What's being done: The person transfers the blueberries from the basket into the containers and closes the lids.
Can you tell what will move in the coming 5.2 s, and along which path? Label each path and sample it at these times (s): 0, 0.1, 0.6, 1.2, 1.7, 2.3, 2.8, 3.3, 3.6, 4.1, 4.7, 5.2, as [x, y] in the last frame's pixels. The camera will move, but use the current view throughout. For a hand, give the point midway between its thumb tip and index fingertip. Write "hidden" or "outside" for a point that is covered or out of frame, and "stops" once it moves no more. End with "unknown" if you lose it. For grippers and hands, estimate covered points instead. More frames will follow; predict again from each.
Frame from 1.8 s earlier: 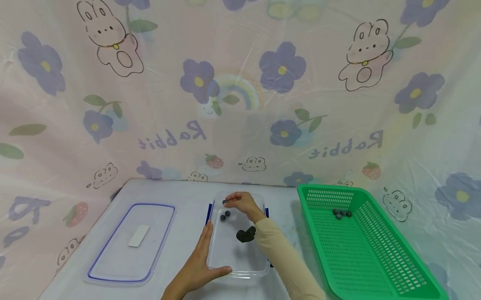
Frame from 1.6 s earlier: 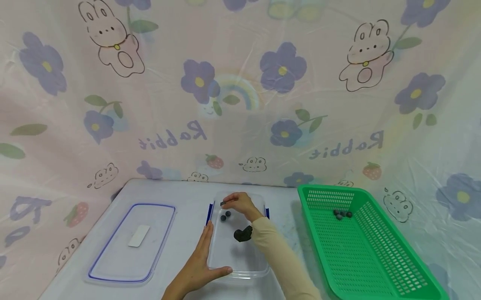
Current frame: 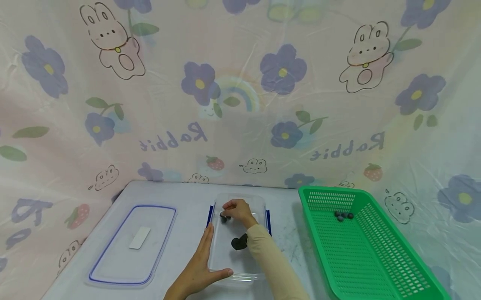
right hand: [224, 212] [223, 211] [221, 209] [226, 205] [238, 203] [270, 192] [304, 181] [337, 175] [347, 179] [357, 188] [356, 206] [352, 218]

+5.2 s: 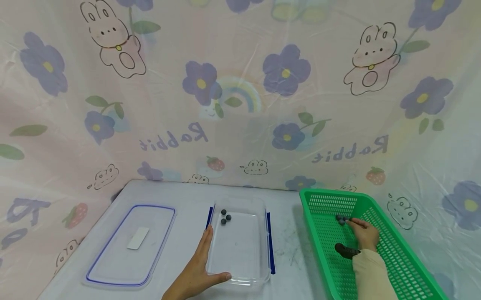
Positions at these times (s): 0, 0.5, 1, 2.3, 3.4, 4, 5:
blueberry: [342, 222] [341, 222] [341, 222] [349, 212] [333, 187] [306, 186] [249, 194]
right hand: [354, 222] [352, 224] [350, 222] [355, 208] [338, 188] [309, 188] [252, 196]

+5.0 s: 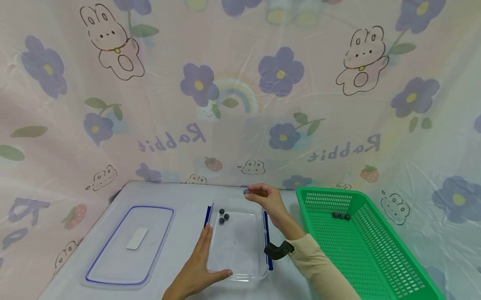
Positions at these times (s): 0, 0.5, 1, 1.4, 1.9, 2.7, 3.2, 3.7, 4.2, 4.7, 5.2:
blueberry: [247, 192] [230, 198] [225, 200] [223, 202] [220, 212] [218, 218] stops
right hand: [249, 194] [233, 199] [227, 201] [224, 203] [220, 212] [220, 215] [221, 209] [233, 200] [255, 194] [284, 190] [313, 188]

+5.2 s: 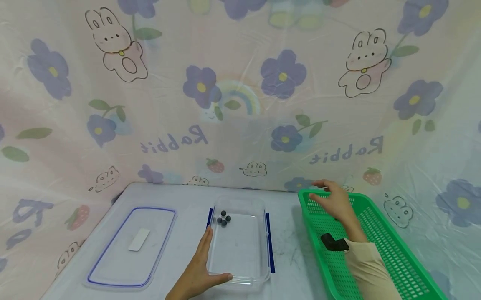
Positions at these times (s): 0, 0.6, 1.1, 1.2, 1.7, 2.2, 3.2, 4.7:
blueberry: [337, 217] [337, 217] [337, 217] [337, 217] [337, 217] [337, 217] [336, 218] [339, 205]
right hand: [315, 190] [333, 192] [341, 200] [341, 201] [343, 208] [342, 215] [343, 220] [344, 204]

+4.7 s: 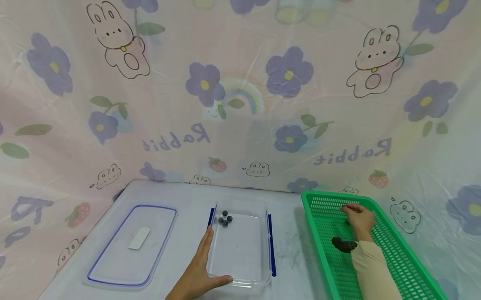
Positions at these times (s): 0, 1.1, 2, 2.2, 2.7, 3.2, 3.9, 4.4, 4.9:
blueberry: [343, 208] [338, 191] [294, 184] [283, 184] [256, 191] [237, 196] [229, 205] [226, 210] [222, 216]
right hand: [349, 206] [342, 192] [297, 186] [285, 186] [257, 192] [238, 197] [229, 207] [227, 212] [222, 217]

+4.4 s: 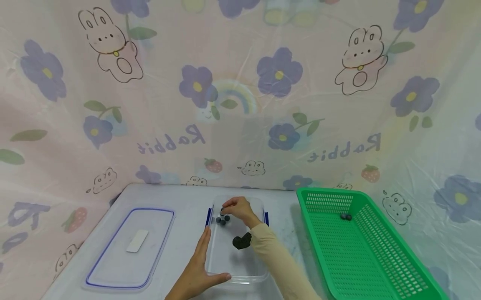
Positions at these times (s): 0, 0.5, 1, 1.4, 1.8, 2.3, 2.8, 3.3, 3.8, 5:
right hand: [224, 212] [219, 216] [220, 217] [220, 215] [218, 211] [218, 210] [227, 204] [241, 197] [261, 193] [338, 178]

